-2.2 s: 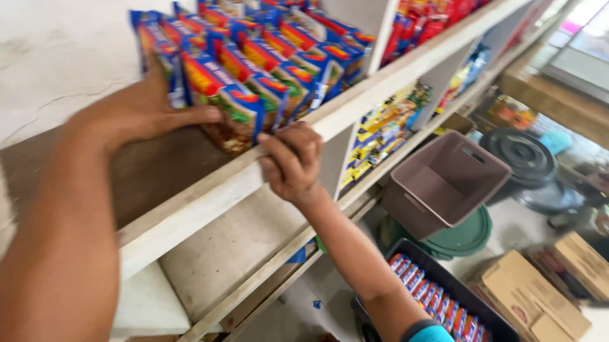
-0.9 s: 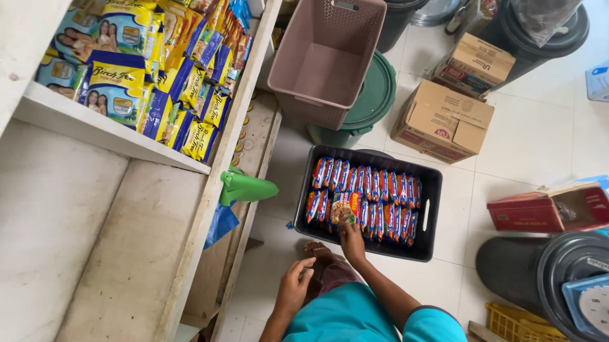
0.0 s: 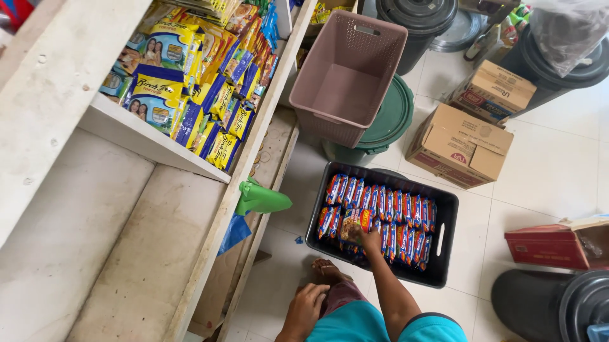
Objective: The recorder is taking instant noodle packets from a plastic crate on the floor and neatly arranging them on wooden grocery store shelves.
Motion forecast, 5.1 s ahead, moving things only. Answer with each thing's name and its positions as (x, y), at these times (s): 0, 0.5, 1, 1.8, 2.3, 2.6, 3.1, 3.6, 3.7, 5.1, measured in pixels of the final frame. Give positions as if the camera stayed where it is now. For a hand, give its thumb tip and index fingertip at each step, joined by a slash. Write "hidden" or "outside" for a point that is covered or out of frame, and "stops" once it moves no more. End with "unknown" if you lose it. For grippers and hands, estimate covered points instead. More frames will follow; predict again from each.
blue instant noodle packet: (356, 224) (339, 227) (287, 262) (276, 283) (231, 277) (238, 274) (229, 275) (176, 308) (155, 326) outside
left hand: (323, 294)/(328, 287) (318, 282)/(317, 269) (285, 271)/(281, 261) (284, 292)/(273, 281) (246, 281)/(239, 267) (249, 283)/(244, 270) (237, 286)/(236, 272) (179, 337)/(164, 321) outside/(143, 339) outside
right hand: (356, 227)/(370, 229) (346, 232)/(345, 230) (303, 260)/(297, 247) (281, 258)/(281, 253) (273, 245)/(270, 236) (271, 248)/(273, 246) (265, 282)/(259, 264) (240, 295)/(225, 249) (217, 313)/(209, 255) outside

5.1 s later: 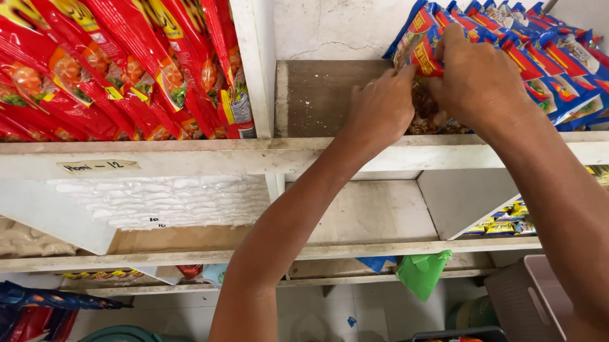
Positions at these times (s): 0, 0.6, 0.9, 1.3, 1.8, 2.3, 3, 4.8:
blue instant noodle packet: (428, 81) (429, 52) (437, 66) (444, 79) (444, 78) (447, 85) (431, 68) hidden
left hand: (404, 95)/(409, 71) (406, 108)/(400, 90) (385, 88)/(374, 67) (379, 70)/(359, 27) (378, 74)/(363, 35) (379, 75)/(365, 36) (388, 78)/(375, 35) unknown
right hand: (429, 82)/(451, 50) (416, 86)/(408, 76) (404, 73)/(406, 49) (387, 97)/(383, 62) (388, 102)/(388, 66) (387, 85)/(381, 53) (415, 96)/(415, 74) outside

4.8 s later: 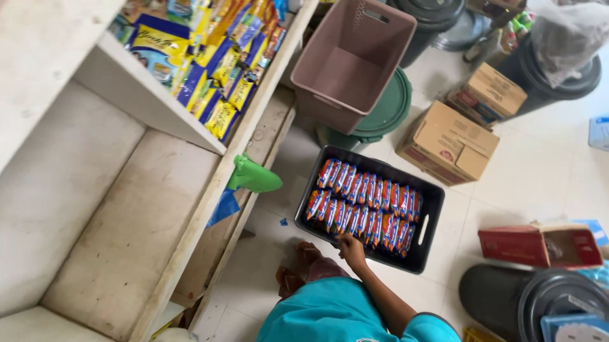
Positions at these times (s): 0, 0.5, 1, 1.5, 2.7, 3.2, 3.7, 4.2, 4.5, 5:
blue instant noodle packet: hidden hidden hidden hidden hidden hidden (332, 218) (323, 222) (327, 228) (328, 252)
right hand: (339, 240)/(337, 238) (337, 238)/(335, 236) (330, 238)/(330, 237) (330, 233)/(330, 230) (323, 240)/(324, 235) (321, 238)/(323, 234) (332, 235)/(331, 227) (331, 254)/(325, 240) (353, 242)/(349, 242) (337, 235)/(344, 224)

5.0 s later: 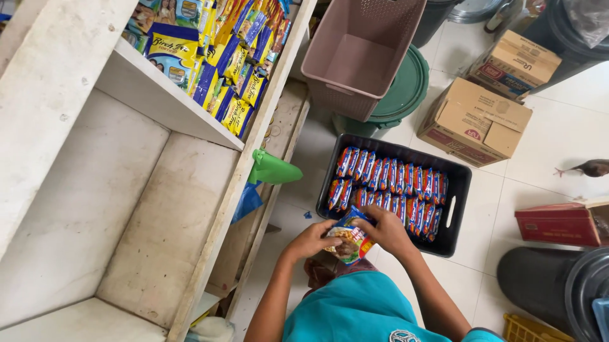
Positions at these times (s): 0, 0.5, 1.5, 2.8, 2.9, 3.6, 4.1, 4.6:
blue instant noodle packet: (349, 237) (339, 222) (340, 223) (339, 213) (338, 212) (293, 227) (158, 315) hidden
left hand: (341, 242)/(343, 225) (325, 214)/(326, 210) (308, 207)/(319, 212) (305, 199)/(313, 206) (308, 200)/(314, 209) (270, 234)/(270, 229) outside unknown
right hand: (357, 218)/(364, 208) (365, 201)/(362, 211) (361, 202)/(359, 212) (368, 191)/(361, 201) (367, 189)/(360, 200) (318, 210)/(312, 190) (256, 234)/(247, 236) unknown

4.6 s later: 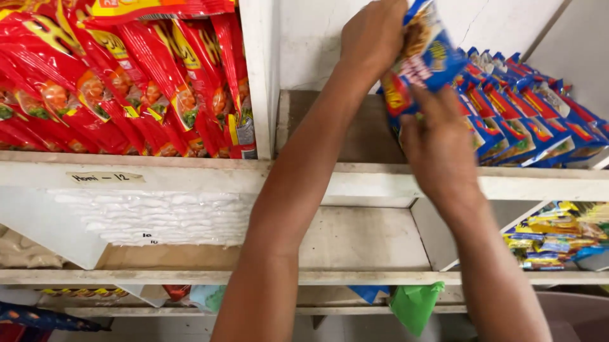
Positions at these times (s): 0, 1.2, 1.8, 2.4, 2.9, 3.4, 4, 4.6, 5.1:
blue instant noodle packet: (421, 55) (379, 87) (384, 86) (382, 79) (373, 81) (368, 86) (379, 88) stops
left hand: (399, 25)/(402, 12) (363, 72)/(355, 68) (379, 72)/(374, 82) (376, 84)/(378, 79) (360, 92)/(367, 81) (362, 92)/(365, 85) (364, 81)/(368, 77) (357, 53)/(361, 51) (379, 71)/(375, 76)
right hand: (411, 121)/(414, 91) (353, 136)/(361, 114) (348, 136)/(352, 132) (352, 128)/(361, 126) (346, 131)/(351, 129) (376, 149)/(375, 141) (369, 157)/(372, 158) (378, 153)/(384, 161) (367, 155)/(371, 160)

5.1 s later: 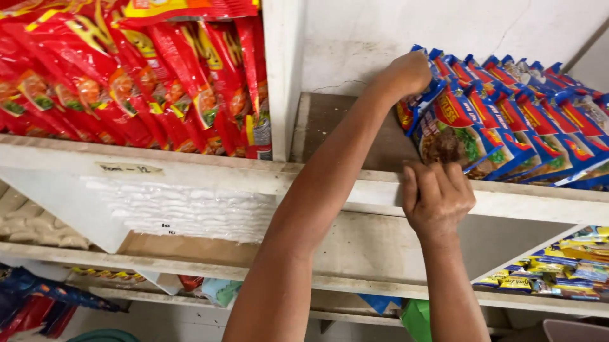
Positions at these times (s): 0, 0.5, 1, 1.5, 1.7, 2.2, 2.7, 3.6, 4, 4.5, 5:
blue instant noodle packet: (423, 90) (418, 81) (416, 81) (421, 87) (425, 87) (422, 85) (425, 88) (417, 87) (418, 84) (419, 90) (417, 93)
left hand: (422, 73)/(418, 78) (412, 83)/(414, 77) (403, 81)/(401, 53) (405, 88)/(418, 52) (408, 88)/(420, 52) (406, 87)/(416, 50) (409, 87)/(419, 56) (420, 122)/(409, 84) (414, 140)/(400, 72) (421, 152)/(404, 84) (404, 121)/(409, 98)
right hand: (409, 162)/(413, 167) (407, 163)/(409, 164) (413, 168)/(416, 164) outside outside outside (562, 154)/(569, 141) (499, 188)/(508, 179) (497, 190)/(498, 188) (498, 194)/(497, 191) (512, 195)/(507, 186)

